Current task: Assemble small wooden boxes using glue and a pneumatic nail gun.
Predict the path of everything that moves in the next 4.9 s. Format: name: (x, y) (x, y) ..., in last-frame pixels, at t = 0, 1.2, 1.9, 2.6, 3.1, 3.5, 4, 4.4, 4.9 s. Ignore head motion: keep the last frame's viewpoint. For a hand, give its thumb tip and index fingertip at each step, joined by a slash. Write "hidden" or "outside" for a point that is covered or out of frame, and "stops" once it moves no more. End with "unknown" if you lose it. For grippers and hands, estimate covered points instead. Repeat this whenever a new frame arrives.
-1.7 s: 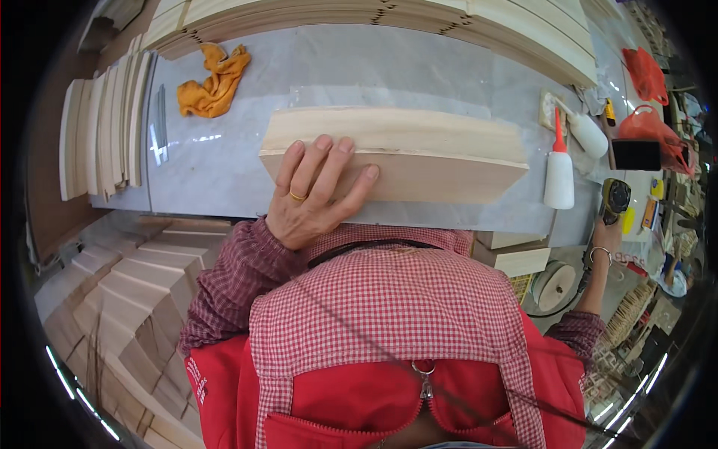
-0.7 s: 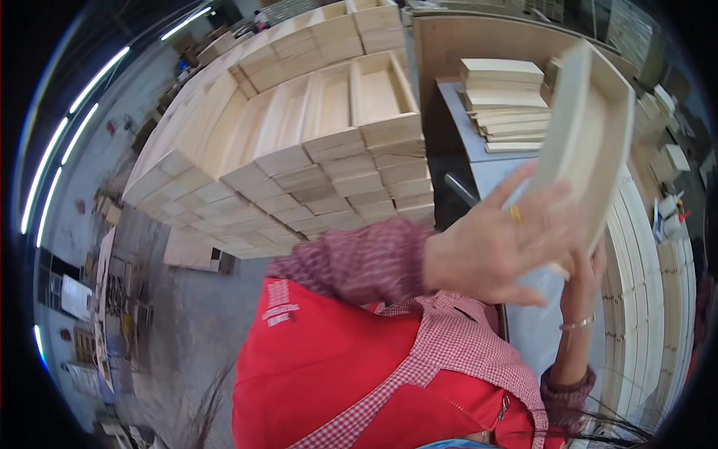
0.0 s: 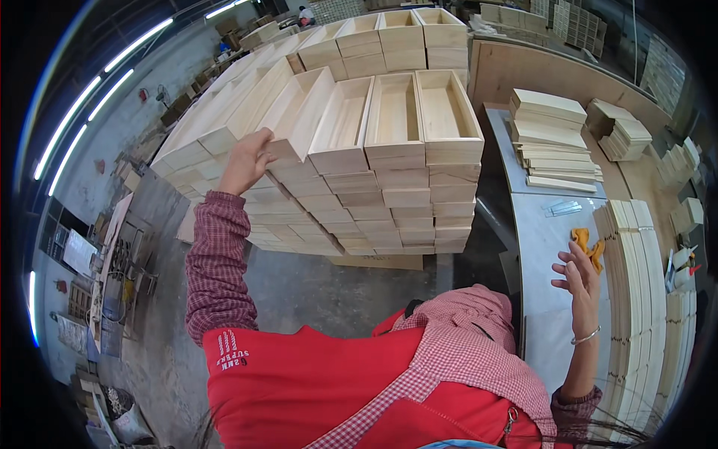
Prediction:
grooved foldable wooden frame strip: hidden (660, 313) (660, 310) (629, 330) (571, 370) (574, 365) (586, 347) (589, 336) (594, 332)
left hand: (268, 156)/(268, 139) (631, 273)/(639, 259) (647, 277)/(647, 267) (604, 235)/(605, 247) (551, 233)/(550, 237) (551, 238)/(550, 237) (558, 264)/(560, 257) (556, 304)/(565, 294) (569, 307)/(593, 294)
right hand: (567, 264)/(569, 243) (592, 411)/(591, 403) (651, 382)/(647, 379) (599, 441)/(600, 437) (552, 440)/(552, 437) (561, 423)/(564, 425) (574, 417)/(596, 408) (573, 395)/(599, 372) (569, 388)/(592, 373)

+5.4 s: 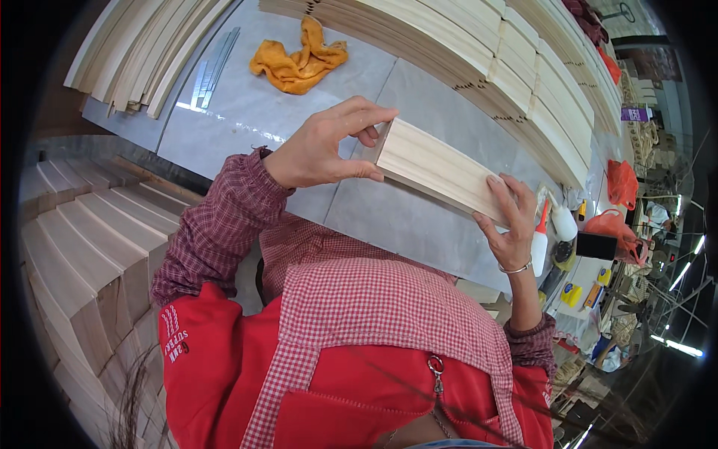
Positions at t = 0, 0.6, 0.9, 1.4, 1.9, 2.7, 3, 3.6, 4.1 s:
grooved foldable wooden frame strip: (443, 168) (445, 171) (462, 185) (453, 175) (440, 168) (426, 169) (427, 172) (428, 148) (444, 156)
yellow-green pneumatic nail gun: (560, 269) (560, 269) (562, 258) (566, 267) (571, 213) (494, 143) (506, 159) (504, 198) (593, 249)
left hand: (378, 174)/(401, 117) (381, 177)/(403, 123) (356, 171)/(375, 114) (371, 174)/(389, 117) (377, 179)/(397, 122) (385, 178)/(400, 126) (387, 178)/(402, 125) (386, 176)/(401, 125) (394, 128)/(400, 103)

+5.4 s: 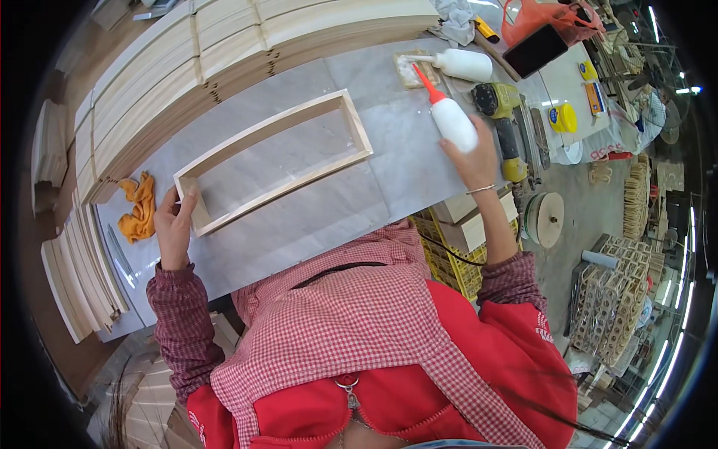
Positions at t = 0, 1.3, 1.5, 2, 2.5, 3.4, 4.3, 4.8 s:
white glue bottle with red nozzle: (452, 121) (238, 161) (231, 149) (216, 117) (258, 95) (432, 73) (456, 140) (247, 183)
left hand: (189, 195)/(185, 185) (194, 262)/(189, 252) (195, 262)/(189, 252) (197, 264)/(191, 254) (197, 263)/(191, 253) (193, 261)/(189, 251) (192, 260)/(188, 249) (198, 259)/(190, 249)
right hand: (455, 138)/(478, 117) (254, 135)/(267, 101) (248, 125)/(262, 89) (229, 94)/(249, 57) (277, 72)/(296, 41) (453, 67)/(464, 52) (476, 134)/(486, 106) (274, 164)/(286, 109)

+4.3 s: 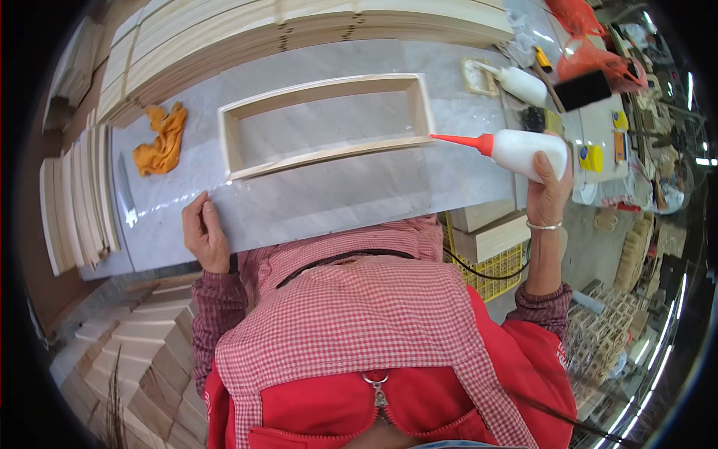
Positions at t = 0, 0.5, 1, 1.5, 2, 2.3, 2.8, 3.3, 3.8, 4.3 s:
white glue bottle with red nozzle: (522, 153) (348, 122) (373, 123) (466, 140) (527, 159) (531, 140) (268, 102) (382, 78) (568, 150) (550, 181)
orange cloth: (160, 141) (160, 141) (160, 141) (160, 141) (171, 129) (164, 134) (205, 173) (294, 88) (506, 103) (478, 106)
left hand: (210, 205)/(209, 193) (218, 205)/(212, 192) (220, 204)/(213, 191) (208, 201)/(204, 189) (178, 139)/(167, 117) (166, 138)/(160, 127) (189, 170)/(178, 161) (290, 59)/(246, 71) (512, 88)/(502, 75) (482, 133)/(490, 115)
right hand: (535, 153)/(546, 131) (358, 120)/(379, 72) (380, 118)/(401, 75) unknown

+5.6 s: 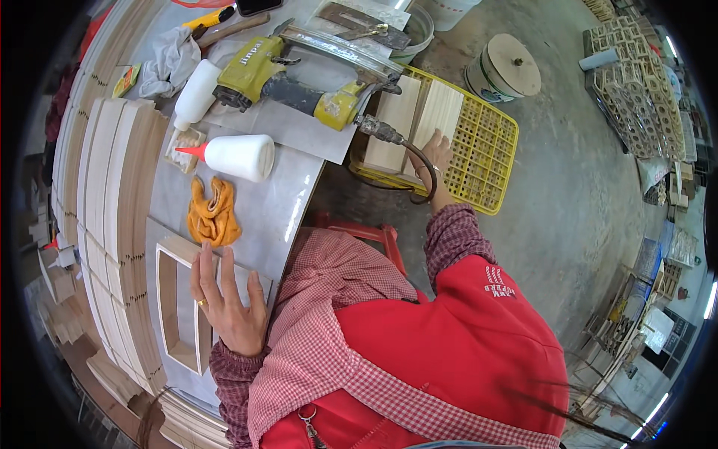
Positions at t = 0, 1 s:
thin rectangular wooden panel: (438, 126) (203, 331)
left hand: (250, 274)/(233, 247) (229, 335)/(199, 311)
right hand: (409, 148)/(440, 135) (199, 282)/(209, 292)

